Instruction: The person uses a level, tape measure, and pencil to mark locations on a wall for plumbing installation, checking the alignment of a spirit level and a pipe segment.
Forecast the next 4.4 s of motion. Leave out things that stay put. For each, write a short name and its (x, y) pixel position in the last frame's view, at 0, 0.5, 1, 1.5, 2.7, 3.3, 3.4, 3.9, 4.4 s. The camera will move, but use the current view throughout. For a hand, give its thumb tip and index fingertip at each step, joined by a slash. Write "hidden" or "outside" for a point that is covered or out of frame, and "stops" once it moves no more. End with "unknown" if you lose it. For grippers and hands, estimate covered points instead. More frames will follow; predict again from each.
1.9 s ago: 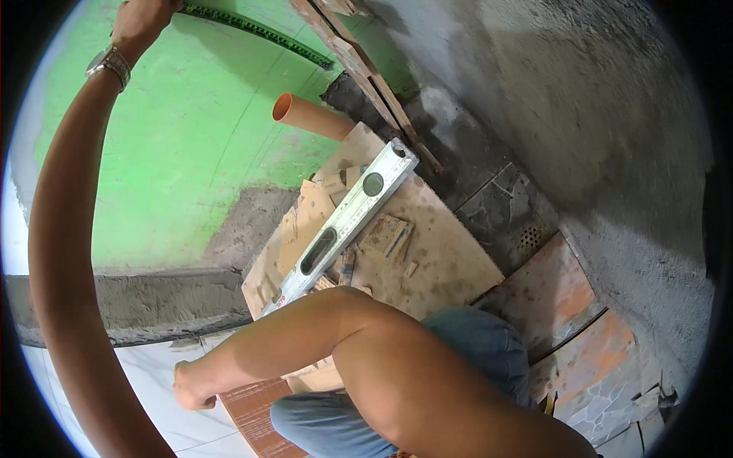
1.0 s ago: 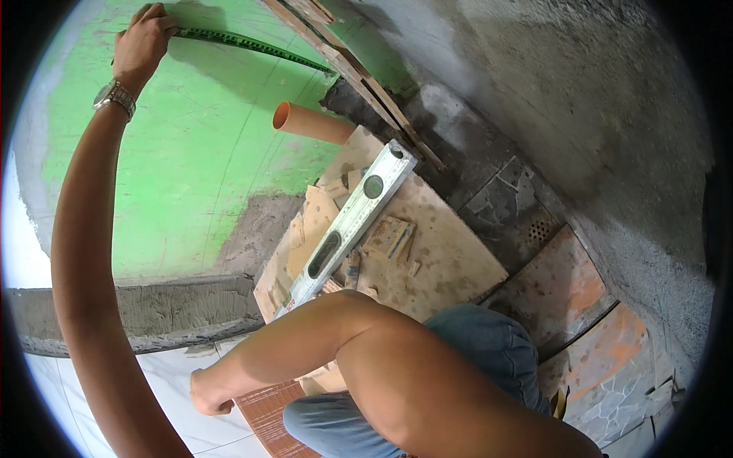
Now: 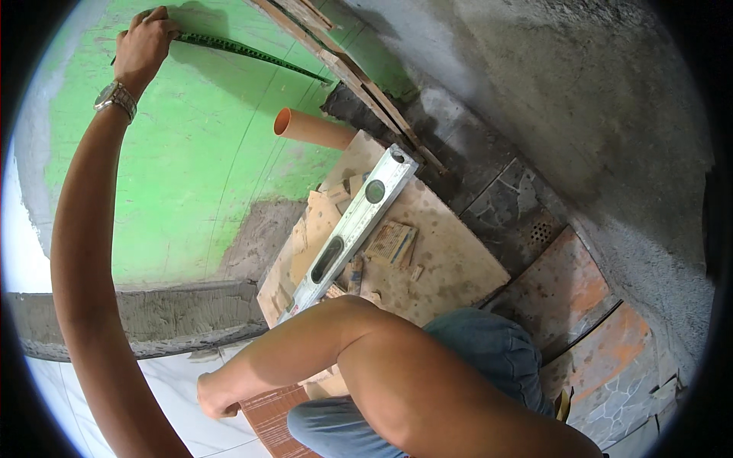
tape measure with green blade: (235, 47) (238, 46) (236, 46) (233, 47) (255, 34) (233, 49) (231, 52) (259, 15) hidden
blue pencil: hidden hidden hidden hidden hidden (232, 94) (188, 41) (418, 82) (395, 69)
left hand: (173, 30)/(173, 26) (175, 28)/(175, 25) (176, 27)/(178, 24) (175, 28)/(175, 25) (189, 20)/(187, 15) (178, 24)/(177, 23) (178, 28)/(176, 29) outside outside
right hand: (239, 402)/(235, 401) (242, 399)/(239, 400) (242, 396)/(239, 399) (241, 398)/(238, 401) (217, 377)/(211, 377) (230, 89)/(227, 100) (225, 56)/(225, 66) (435, 102)/(421, 93) (397, 70)/(392, 59)

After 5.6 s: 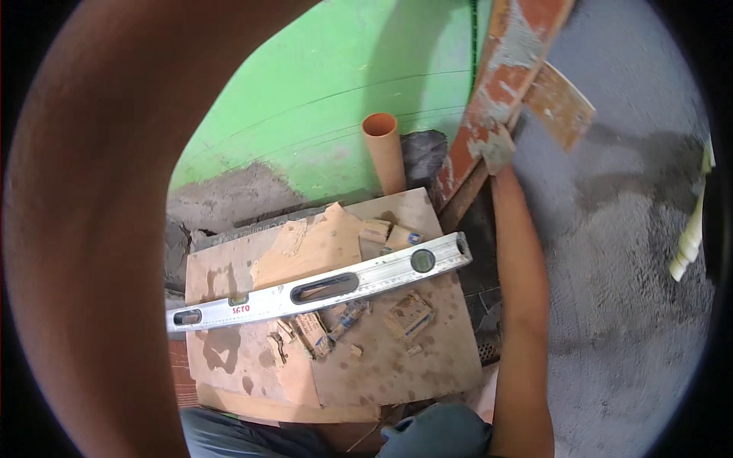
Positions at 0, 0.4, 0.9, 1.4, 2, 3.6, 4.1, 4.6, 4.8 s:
tape measure with green blade: (474, 34) (474, 37) (481, 47) outside outside hidden hidden hidden (286, 148)
cement-stained red wooden plank: (500, 86) (500, 86) (500, 86) (500, 86) (500, 100) (548, 354) (510, 370) (498, 366) (503, 368)
right hand: (485, 123)/(482, 116) (508, 134)/(502, 119) (509, 121)/(496, 115) (481, 109)/(469, 114) (463, 138)/(500, 120) (524, 433)/(542, 422) (497, 418)/(508, 409) (476, 402)/(488, 393) (515, 392)/(517, 386)

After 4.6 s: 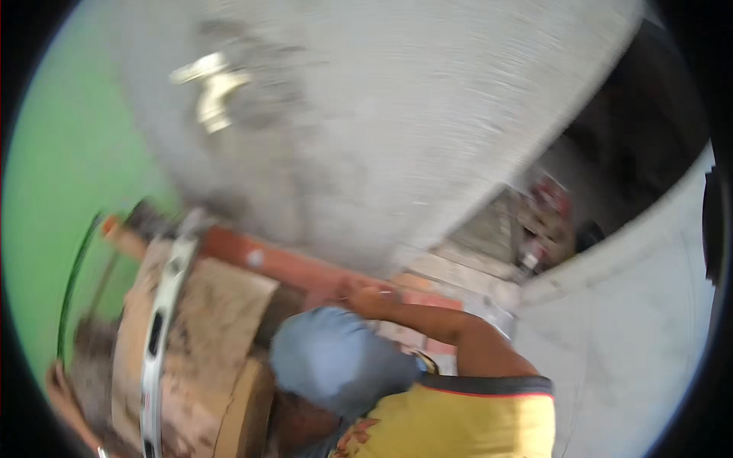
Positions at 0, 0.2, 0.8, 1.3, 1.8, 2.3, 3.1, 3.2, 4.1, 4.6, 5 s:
tape measure with green blade: hidden (80, 281) (66, 187) (120, 122) (127, 120) (117, 124) (120, 123) (116, 123) (118, 125) stops
blue pencil: hidden (345, 269) (178, 171) (170, 209) (163, 207) (166, 209) (151, 201) (150, 201) (152, 200) (151, 199) (153, 192)
cement-stained red wooden plank: (315, 275) (308, 271) (300, 252) stops
right hand: (338, 305)/(339, 294) (339, 271)/(336, 267) (168, 180)/(171, 183) (152, 180)/(152, 181) (150, 179)/(149, 180) (151, 178)/(149, 187) (145, 176)/(144, 181) stops

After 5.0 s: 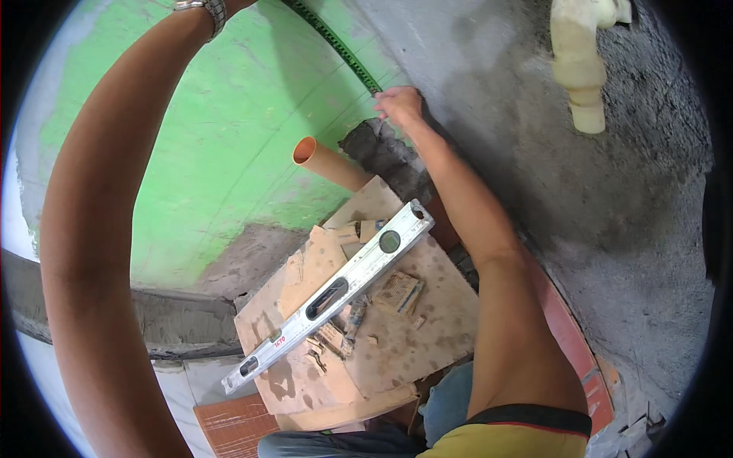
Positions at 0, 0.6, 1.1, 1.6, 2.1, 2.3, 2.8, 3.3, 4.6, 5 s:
tape measure with green blade: (331, 38) (307, 45) (238, 174) (277, 53) (336, 38) (350, 48) (356, 67) (352, 71) (349, 70) (348, 64)
blue pencil: (385, 117) (390, 105) (329, 112) (384, 86) (395, 83) (400, 83) (417, 129) (396, 96) (393, 94) (397, 127)
left hand: outside (234, 8)/(232, 10) (193, 204)/(189, 203) (198, 32)/(193, 35) outside outside outside outside outside outside
right hand: (376, 97)/(377, 103) (381, 98)/(382, 99) (315, 126)/(322, 126) (363, 94)/(365, 90) (381, 87)/(383, 84) (384, 88)/(385, 84) (406, 91)/(402, 95) (387, 100)/(387, 97) (388, 100)/(384, 96) (379, 116)/(378, 119)

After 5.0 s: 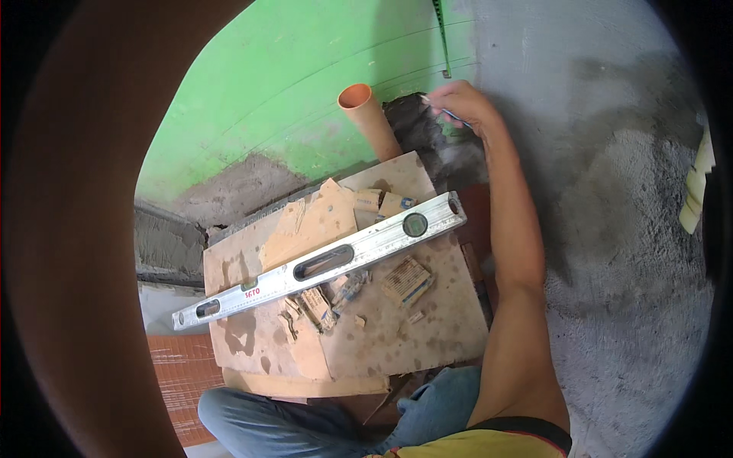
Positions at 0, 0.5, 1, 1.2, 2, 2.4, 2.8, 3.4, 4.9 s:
tape measure with green blade: (442, 32) (441, 12) (440, 10) (439, 9) (156, 218) (302, 322) (287, 347) stops
blue pencil: (449, 113) (450, 49) (453, 48) (453, 47) (437, 61) hidden hidden hidden hidden
silver spirit level: (312, 268) (312, 268) (312, 268) (312, 268) (312, 268) (278, 272) (250, 235) (237, 126) (269, 133)
left hand: outside outside outside outside (192, 189)/(193, 190) (321, 348)/(316, 331) (246, 297)/(258, 294) (172, 162)/(186, 159) (228, 148)/(230, 145)
right hand: (436, 95)/(432, 97) (442, 46)/(443, 38) (444, 43)/(442, 39) (444, 42)/(442, 39) (423, 65)/(425, 68) (321, 275)/(317, 246) (297, 234)/(273, 202) (286, 114)/(264, 91) (409, 56)/(413, 67)

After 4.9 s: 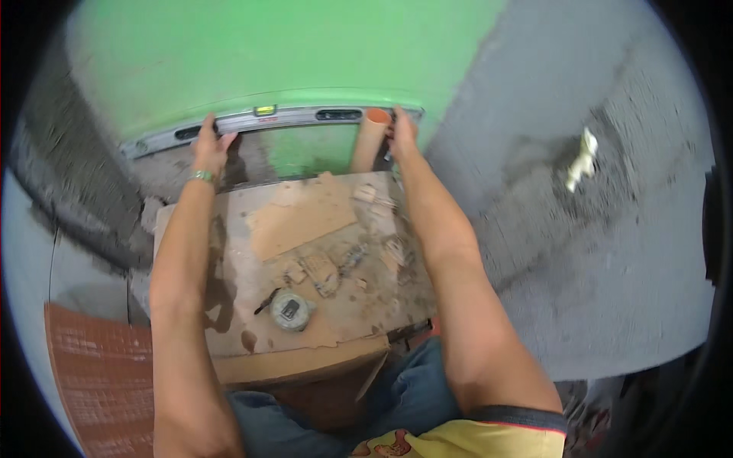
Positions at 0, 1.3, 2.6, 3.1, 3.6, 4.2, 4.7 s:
blue pencil: hidden (408, 138) (413, 138) (421, 133) (424, 134) (415, 134) (401, 140)
silver spirit level: (270, 118) (317, 106) (316, 105) (312, 101) (316, 102) (314, 100) (306, 103)
left hand: (233, 113)/(230, 111) (256, 101)/(254, 110) (240, 102)/(243, 112) (240, 102)/(240, 113) (241, 103)/(233, 117) (241, 101)/(240, 111) (230, 102)/(231, 112)
right hand: (409, 106)/(405, 114) (410, 96)/(414, 109) (411, 97)/(416, 106) (419, 93)/(421, 105) (422, 92)/(422, 104) (420, 92)/(422, 103) (411, 94)/(415, 103)

